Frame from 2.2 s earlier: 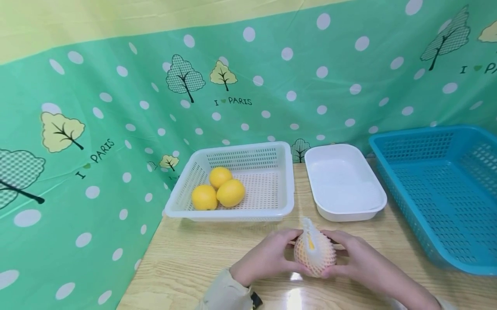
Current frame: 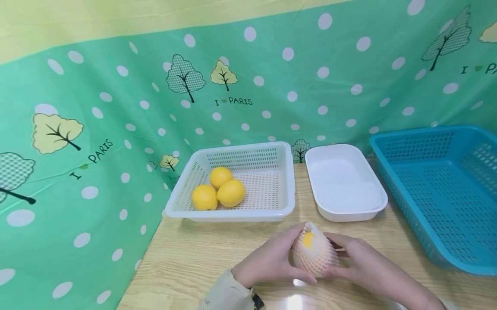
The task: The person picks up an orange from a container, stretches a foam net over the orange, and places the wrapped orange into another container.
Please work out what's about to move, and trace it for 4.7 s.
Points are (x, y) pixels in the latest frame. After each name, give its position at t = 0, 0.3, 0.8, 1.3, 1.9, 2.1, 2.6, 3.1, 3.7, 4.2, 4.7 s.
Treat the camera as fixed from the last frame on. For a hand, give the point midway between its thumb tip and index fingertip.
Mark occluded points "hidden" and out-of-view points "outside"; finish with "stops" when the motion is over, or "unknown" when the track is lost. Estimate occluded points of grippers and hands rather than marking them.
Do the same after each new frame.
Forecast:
orange: (314, 251) (312, 251) (311, 247) (316, 248) (317, 242) (317, 241) (318, 237) (317, 233) (320, 228) (331, 221) (336, 216)
white foam net: (315, 251) (313, 251) (311, 247) (316, 246) (316, 241) (317, 241) (318, 237) (317, 232) (320, 228) (331, 220) (336, 216)
left hand: (313, 252) (312, 247) (312, 249) (312, 249) (308, 244) (308, 243) (309, 239) (305, 233) (310, 230) (321, 223) (324, 219)
right hand: (319, 256) (317, 253) (319, 244) (322, 236) (322, 236) (320, 237) (319, 232) (322, 227) (318, 223) (324, 218) (331, 212)

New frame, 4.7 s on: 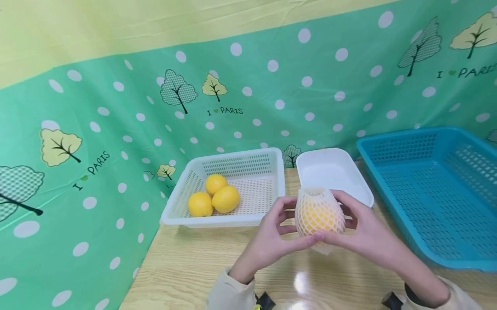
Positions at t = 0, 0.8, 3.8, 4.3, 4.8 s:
orange: (319, 217) (331, 215) (426, 219) stops
white foam net: (319, 216) (330, 213) (422, 219) stops
left hand: (308, 220) (301, 219) (229, 193) stops
right hand: (315, 213) (328, 211) (433, 215) (422, 207) (398, 201)

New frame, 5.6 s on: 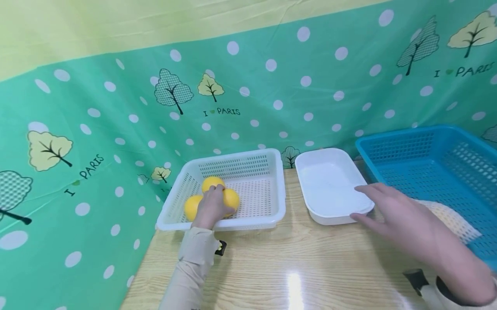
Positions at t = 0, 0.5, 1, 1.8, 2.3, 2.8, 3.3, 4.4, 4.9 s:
orange: (228, 201) (234, 199) (236, 190) (268, 224) (293, 250) (306, 272) (311, 286) stops
left hand: (226, 200) (233, 196) (233, 189) (268, 228) (294, 255) (309, 275) (312, 289) stops
right hand: (352, 204) (337, 205) (327, 204) (321, 206) (322, 205) (323, 202) (324, 201) (330, 183) (329, 181)

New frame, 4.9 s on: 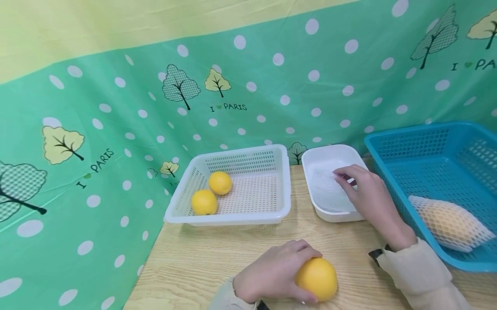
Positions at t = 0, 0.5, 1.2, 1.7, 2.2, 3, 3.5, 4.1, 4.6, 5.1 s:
orange: (317, 279) (318, 277) (317, 277) (317, 278) (315, 277) (310, 258) (312, 269) stops
white foam net: (330, 187) (326, 186) (316, 196) (313, 199) (312, 200) (309, 208) (309, 210) (309, 210) (312, 216) (312, 216)
right hand: (335, 178) (329, 183) (320, 194) (319, 195) (318, 198) (315, 202) (313, 202) (312, 204) (313, 230) (313, 239)

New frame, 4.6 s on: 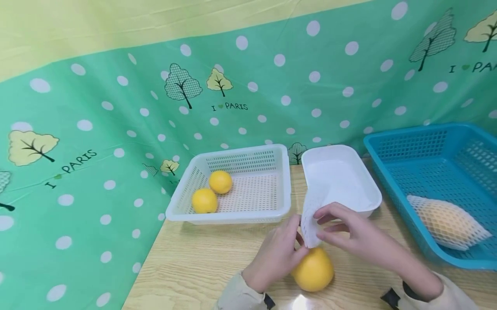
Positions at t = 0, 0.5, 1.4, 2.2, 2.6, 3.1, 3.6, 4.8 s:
white foam net: (312, 215) (311, 215) (314, 219) (322, 221) (321, 218) (322, 220) (324, 221) (327, 230)
left hand: (309, 236) (310, 238) (301, 232) (304, 231) (304, 228) (305, 227) (305, 230) (303, 239)
right hand: (313, 228) (312, 238) (322, 230) (332, 238) (334, 235) (332, 235) (331, 238) (334, 255)

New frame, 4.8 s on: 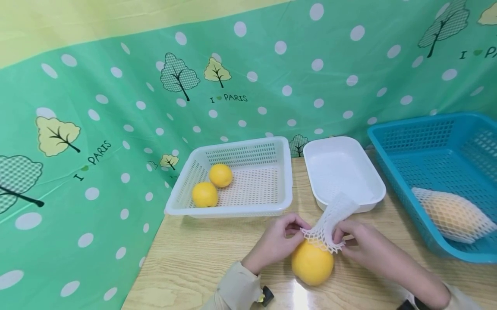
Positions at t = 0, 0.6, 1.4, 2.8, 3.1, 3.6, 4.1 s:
white foam net: (329, 225) (328, 226) (324, 227) (319, 229) (320, 235) (323, 241) (319, 231)
left hand: (305, 234) (315, 248) (309, 248) (303, 255) (306, 255) (308, 261) (313, 248)
right hand: (336, 250) (337, 251) (335, 259) (318, 256) (319, 259) (316, 264) (321, 248)

